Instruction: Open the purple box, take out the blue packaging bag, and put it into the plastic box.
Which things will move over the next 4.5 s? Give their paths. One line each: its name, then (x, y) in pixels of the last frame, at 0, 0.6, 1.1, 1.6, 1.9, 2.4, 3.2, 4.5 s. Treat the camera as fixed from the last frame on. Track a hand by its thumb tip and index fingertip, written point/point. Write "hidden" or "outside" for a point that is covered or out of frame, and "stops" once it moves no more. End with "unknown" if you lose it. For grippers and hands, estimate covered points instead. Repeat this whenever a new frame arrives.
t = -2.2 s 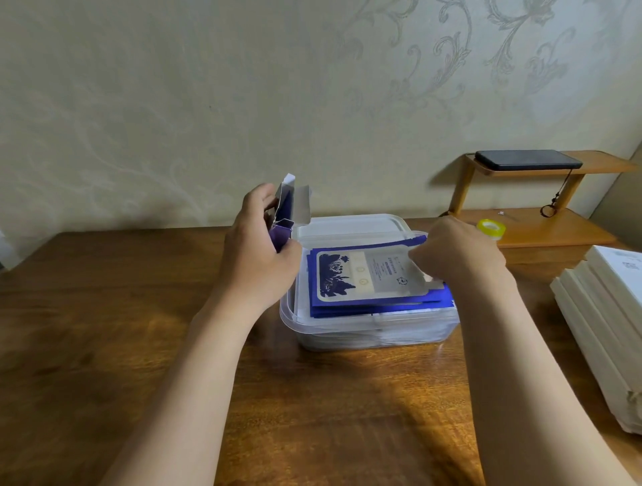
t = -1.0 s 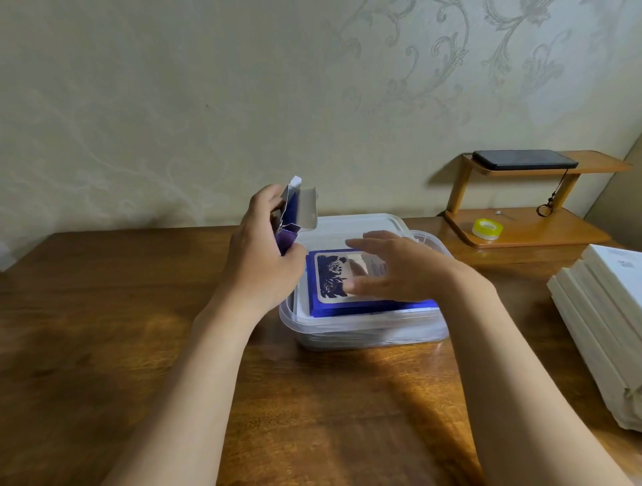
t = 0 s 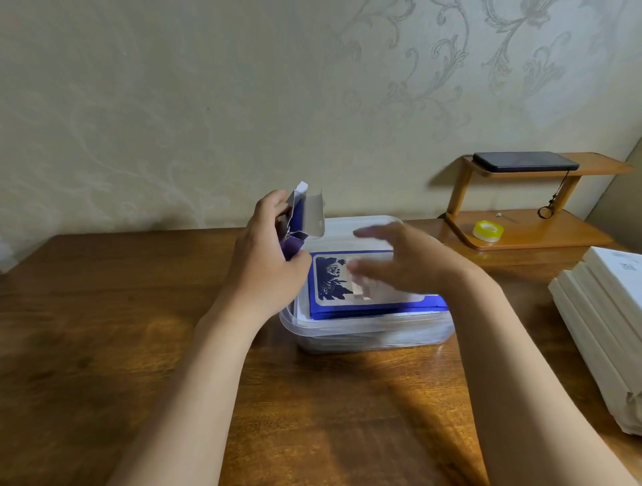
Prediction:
purple cardboard box: (295, 225) (255, 267) (254, 265) (257, 263) (257, 265) (299, 241) (292, 233) (294, 237)
blue and white packaging bag: hidden hidden hidden (351, 243) (355, 233) (377, 185) (395, 237) (374, 281)
left hand: (305, 250)/(287, 188) (319, 280)/(326, 204) (320, 291)/(335, 209) (319, 280)/(341, 245) (315, 265)/(338, 237) (296, 255)/(318, 224) (296, 252)/(301, 234) (297, 254)/(303, 233)
right hand: (346, 264)/(350, 232) (325, 247)/(333, 255) (327, 264)/(341, 272) (358, 257)/(359, 256) (396, 240)/(378, 201) (415, 179)/(413, 189) (420, 207)/(419, 207) (310, 285)/(314, 248)

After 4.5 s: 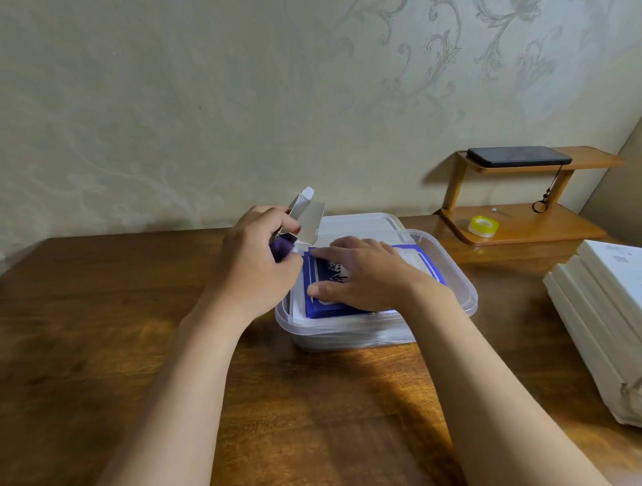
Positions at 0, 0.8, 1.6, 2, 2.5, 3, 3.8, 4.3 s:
purple cardboard box: (288, 235) (287, 236) (285, 236) (285, 236) (285, 236) (285, 216) (484, 221) (580, 247)
left hand: (292, 253)/(297, 232) (290, 254)/(300, 233) (288, 252)/(297, 232) (290, 254)/(298, 233) (288, 255)/(300, 235) (284, 238)/(288, 220) (545, 266)/(623, 188) outside
right hand: (305, 284)/(309, 247) (326, 289)/(329, 245) (320, 294)/(324, 245) (319, 295)/(325, 245) (311, 293)/(316, 248) (334, 220)/(335, 206) outside outside

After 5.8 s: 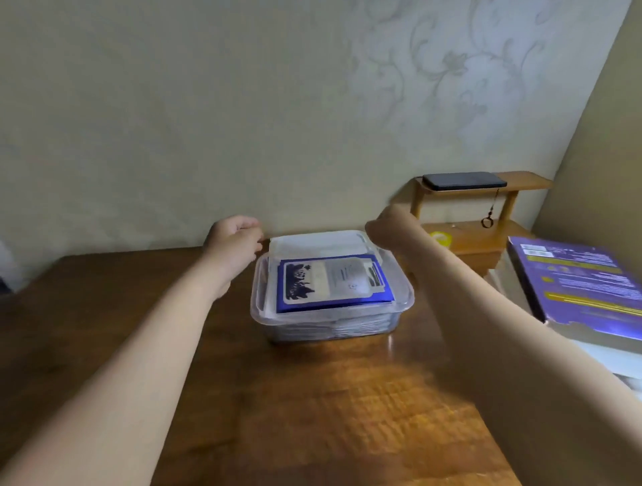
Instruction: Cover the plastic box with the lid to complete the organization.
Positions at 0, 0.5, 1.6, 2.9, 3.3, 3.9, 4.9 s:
white plastic lid: (321, 243) (321, 243) (325, 212) (327, 276) (332, 279) (330, 282) (325, 314)
clear plastic box: (332, 316) (332, 316) (332, 316) (332, 316) (332, 316) (332, 316) (328, 371)
left hand: (258, 230)/(260, 222) (257, 233)/(258, 243) (233, 200)/(246, 204) (255, 293)/(275, 260) (298, 261)/(293, 241) (304, 258)/(292, 241) (333, 330)/(318, 290)
right hand: (374, 227)/(379, 235) (377, 230)/(374, 242) (402, 191)/(385, 204) (397, 285)/(385, 257) (371, 254)/(369, 248) (356, 251)/(364, 239) (339, 310)/(351, 277)

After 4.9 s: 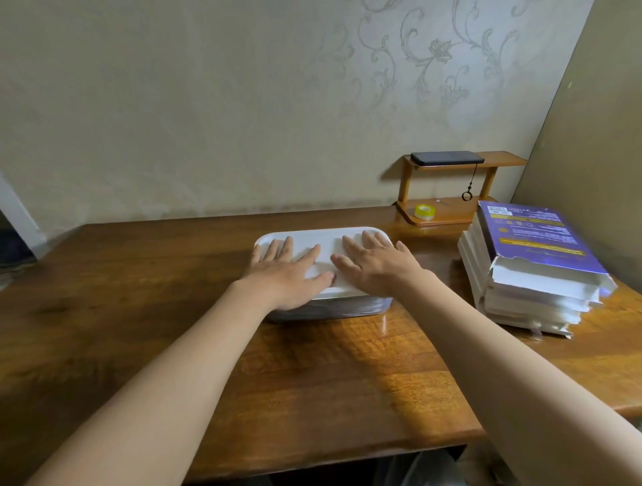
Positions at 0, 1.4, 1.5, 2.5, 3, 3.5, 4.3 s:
left hand: (331, 270)/(319, 243) (320, 257)/(299, 234) (321, 258)/(298, 236) (334, 269)/(329, 247) (325, 260)/(311, 235) (325, 255)/(325, 234) (324, 250)/(307, 225)
right hand: (336, 257)/(346, 234) (347, 242)/(361, 224) (347, 242)/(360, 228) (331, 260)/(334, 238) (335, 252)/(344, 230) (329, 253)/(329, 231) (341, 244)/(359, 223)

